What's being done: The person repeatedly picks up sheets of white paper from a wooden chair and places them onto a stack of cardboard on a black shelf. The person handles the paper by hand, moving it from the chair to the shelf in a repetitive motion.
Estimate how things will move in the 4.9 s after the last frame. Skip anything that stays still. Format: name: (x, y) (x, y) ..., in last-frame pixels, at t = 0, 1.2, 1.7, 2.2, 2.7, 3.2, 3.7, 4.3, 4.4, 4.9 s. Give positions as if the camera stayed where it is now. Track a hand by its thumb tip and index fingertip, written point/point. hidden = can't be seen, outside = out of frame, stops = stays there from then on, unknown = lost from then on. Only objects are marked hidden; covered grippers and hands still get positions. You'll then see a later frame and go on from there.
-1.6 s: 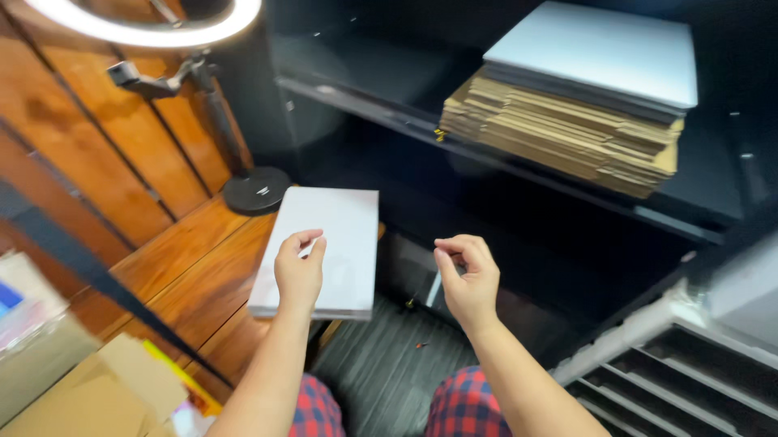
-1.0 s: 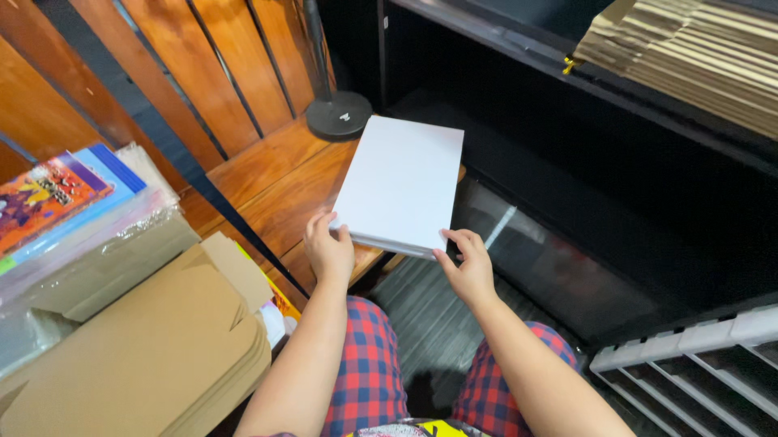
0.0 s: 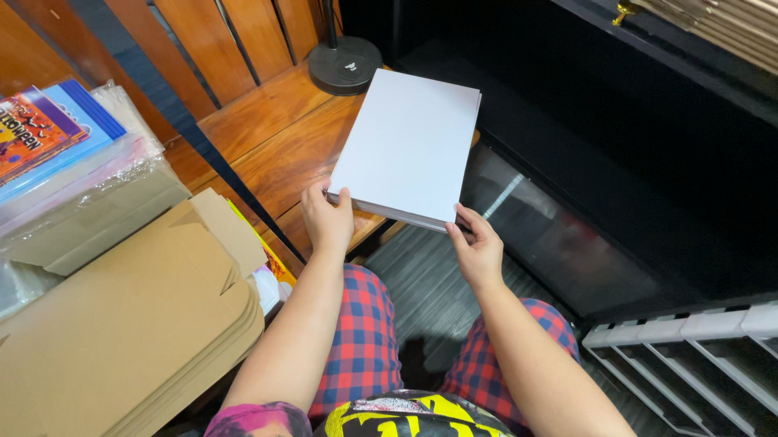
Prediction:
white paper sheet: (408, 143) (406, 151) (414, 144) (399, 149) (498, 4) outside outside outside outside outside
left hand: (347, 191)/(328, 183) (342, 201)/(336, 188) (354, 198)/(339, 182) (346, 203)/(310, 181) (369, 144)/(317, 86) outside outside outside outside outside
right hand: (449, 224)/(461, 205) (458, 222)/(470, 203) (472, 209)/(482, 191) (478, 192)/(473, 169) (630, 137)/(635, 80) outside outside outside outside outside

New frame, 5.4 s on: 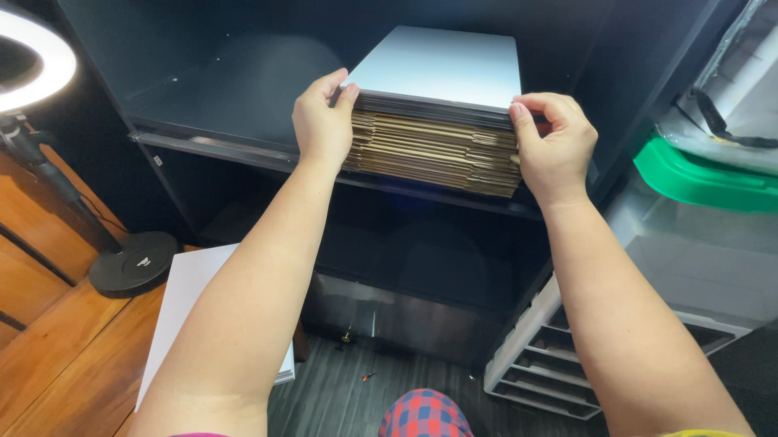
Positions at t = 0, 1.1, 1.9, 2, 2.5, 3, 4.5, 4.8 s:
white paper sheet: (192, 289) (192, 289) (192, 289) (192, 289) (192, 329) (191, 329) (191, 336) (194, 336)
left hand: (353, 86)/(347, 71) (239, 269)/(237, 258) (160, 395)/(140, 389) (158, 395)/(133, 389) (158, 398)/(131, 391) (163, 398)/(134, 393) (161, 413)/(157, 424) (158, 413)/(145, 410)
right hand: (517, 105)/(513, 106) (390, 247)/(391, 238) (290, 373)/(286, 361) (285, 374)/(282, 353) (283, 373)/(283, 349) (286, 369)/(289, 344) (303, 350)/(304, 331) (302, 348)/(304, 328)

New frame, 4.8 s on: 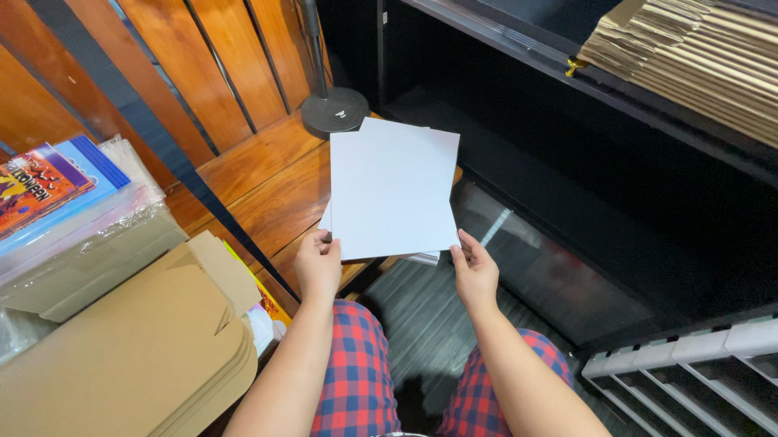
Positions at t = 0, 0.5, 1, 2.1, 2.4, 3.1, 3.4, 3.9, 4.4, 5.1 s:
white paper sheet: (390, 192) (393, 191) (383, 191) outside outside outside outside outside outside outside
left hand: (334, 241)/(324, 234) (350, 240)/(332, 224) (340, 248)/(315, 226) (542, 52)/outside outside outside outside outside outside outside
right hand: (453, 246)/(461, 230) (466, 236)/(472, 219) (466, 235)/(468, 211) outside outside outside outside outside outside outside

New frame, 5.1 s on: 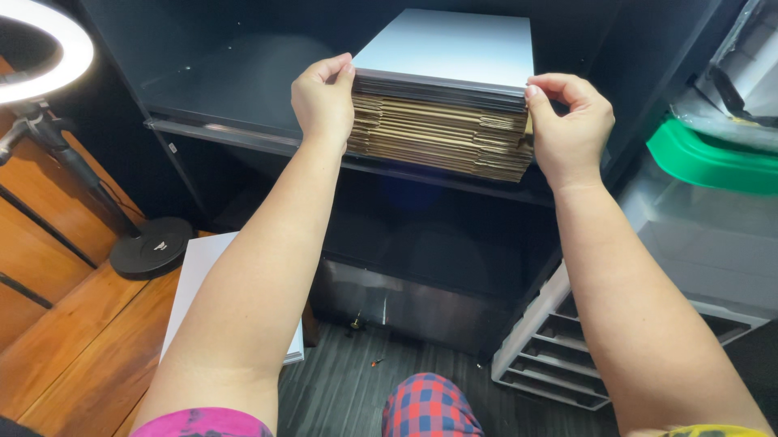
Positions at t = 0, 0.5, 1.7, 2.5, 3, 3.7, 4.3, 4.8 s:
white paper sheet: (209, 267) (209, 267) (209, 267) (209, 267) (215, 305) (210, 317) (203, 324) (202, 321)
left hand: (350, 67)/(351, 56) (320, 100)/(317, 85) (177, 372)/(156, 369) (179, 370)/(153, 369) (181, 374)/(160, 378) (176, 388)/(165, 401) (179, 407)/(155, 393) (193, 396)/(155, 385)
right hand: (532, 87)/(529, 82) (515, 136)/(516, 126) (312, 346)/(313, 329) (294, 362)/(293, 331) (298, 360)/(298, 332) (309, 344)/(306, 329) (309, 342)/(309, 324) (308, 321)/(307, 303)

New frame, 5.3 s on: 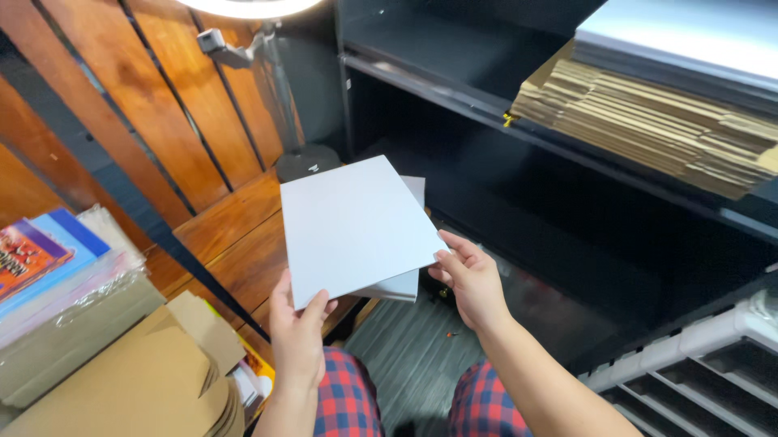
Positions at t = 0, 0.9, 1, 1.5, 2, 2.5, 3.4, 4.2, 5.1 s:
white paper sheet: (354, 227) (627, 12) (661, 11) (703, 47) (708, 41) (722, 24) (729, 22) (729, 21) (721, 51)
left hand: (322, 293)/(290, 271) (530, 106)/(473, 46) (556, 91)/(503, 33) (610, 71)/(574, 21) (579, 55)/(550, 35) (586, 39)/(580, 20) (594, 30)/(592, 21) (590, 27)/(591, 20) (350, 238)/(346, 232)
right hand: (440, 252)/(438, 234) (745, 125)/(770, 97) (769, 125)/outside outside outside outside outside outside (471, 252)/(472, 246)

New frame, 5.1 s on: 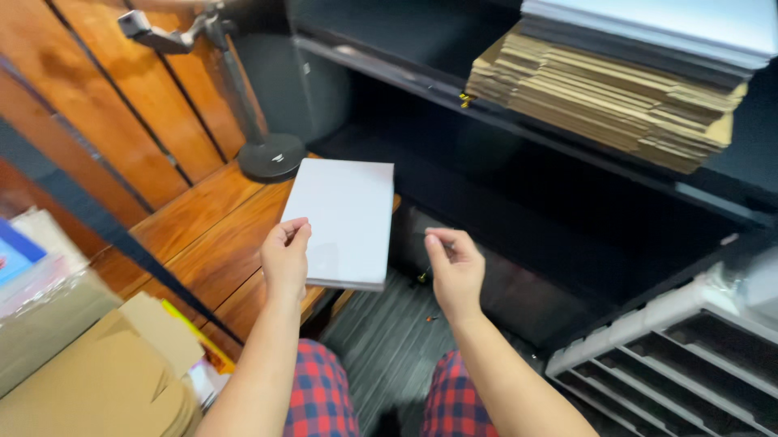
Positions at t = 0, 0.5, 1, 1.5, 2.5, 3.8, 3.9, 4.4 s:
white paper sheet: (338, 218) (338, 218) (333, 216) (333, 217) (323, 232) (311, 234) (311, 229) (299, 189)
left hand: (308, 227)/(304, 221) (287, 265)/(273, 254) (286, 270)/(263, 259) (283, 270)/(264, 260) (276, 290)/(263, 279) (304, 293)/(258, 268) (300, 292)/(254, 267) (282, 273)/(219, 238)
right hand: (429, 236)/(430, 230) (388, 280)/(388, 266) (381, 281)/(385, 263) (381, 284)/(386, 264) (388, 280)/(388, 268) (379, 278)/(385, 255) (380, 273)/(385, 249) (402, 241)/(406, 211)

